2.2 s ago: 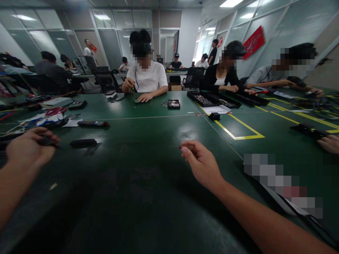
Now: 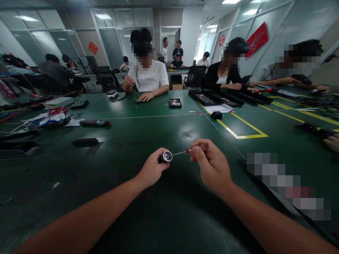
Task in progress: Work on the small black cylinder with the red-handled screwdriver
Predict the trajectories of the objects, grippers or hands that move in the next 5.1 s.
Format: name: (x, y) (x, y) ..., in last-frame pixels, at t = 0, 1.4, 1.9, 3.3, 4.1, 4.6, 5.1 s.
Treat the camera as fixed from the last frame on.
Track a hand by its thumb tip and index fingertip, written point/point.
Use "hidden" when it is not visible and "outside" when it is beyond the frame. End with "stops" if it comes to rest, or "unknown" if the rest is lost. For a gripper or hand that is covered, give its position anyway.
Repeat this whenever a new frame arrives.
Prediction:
red-handled screwdriver: (189, 151) (182, 158) (184, 151) (185, 150) (182, 154) (183, 150) (184, 149)
left hand: (170, 165)/(171, 158) (163, 161)/(168, 159) (165, 158)/(166, 158) (169, 158)/(167, 157) stops
right hand: (194, 147)/(191, 148) (186, 152)/(181, 154) (191, 141)/(187, 148) (189, 142)/(188, 149) (188, 148)/(182, 152) (190, 142)/(187, 146) (191, 142)/(187, 145)

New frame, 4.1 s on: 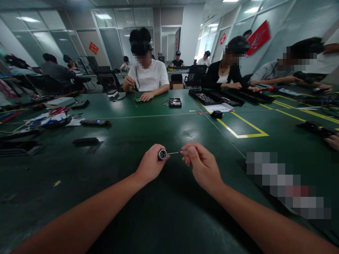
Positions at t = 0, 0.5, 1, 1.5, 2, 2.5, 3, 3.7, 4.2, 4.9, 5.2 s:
right hand: (187, 147)/(182, 151) (190, 141)/(187, 145) (190, 140)/(186, 144) (188, 144)/(183, 146) (186, 148)/(181, 146) (188, 145)/(183, 145) (190, 139)/(187, 143) (183, 148)/(181, 147) (182, 150)/(178, 149) (181, 151)/(177, 150) (179, 152)/(176, 151)

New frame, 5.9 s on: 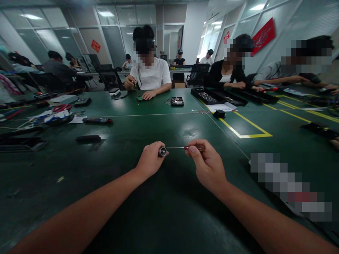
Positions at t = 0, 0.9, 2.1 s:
small black cylinder with silver end: (162, 152) (162, 152) (171, 173)
left hand: (166, 153)/(164, 152) (164, 153)/(165, 153) (174, 182)/(179, 173)

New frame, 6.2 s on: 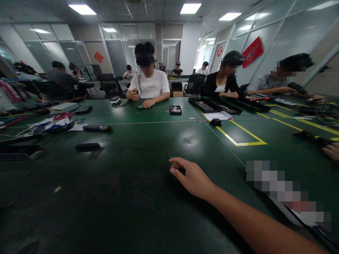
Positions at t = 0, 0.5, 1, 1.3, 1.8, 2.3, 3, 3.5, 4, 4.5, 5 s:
small black cylinder with silver end: hidden hidden (67, 148) (146, 150) (165, 163) (163, 159) (163, 159) (164, 160) (164, 160) (165, 160) (166, 162)
red-handled screwdriver: (174, 163) (174, 161) (180, 159) (189, 155) (190, 159) (186, 154) (182, 158) (182, 161) (183, 162) (183, 162) (189, 153)
right hand: (171, 169)/(167, 161) (172, 169)/(168, 160) (176, 162)/(171, 155) (182, 157)/(184, 164) (194, 152)/(190, 153) (190, 151)/(188, 150) (186, 158)/(182, 155) (184, 162)/(180, 164) (184, 159)/(182, 157) (186, 157)/(181, 159) (191, 144)/(190, 152)

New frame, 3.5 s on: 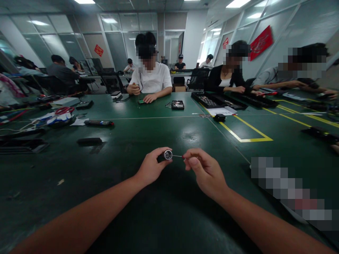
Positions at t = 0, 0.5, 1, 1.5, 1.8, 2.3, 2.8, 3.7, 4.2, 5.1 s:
red-handled screwdriver: (185, 157) (185, 157) (186, 157) (192, 149) (191, 148) (187, 154) (190, 149) (187, 153) stops
right hand: (187, 157)/(183, 159) (187, 155)/(185, 153) (190, 153)/(184, 155) (194, 139)/(193, 148) (198, 141)/(193, 145) (195, 146)/(187, 153) (197, 140)/(193, 147) (194, 145)/(187, 150) (195, 144)/(191, 146) (190, 147)/(188, 148)

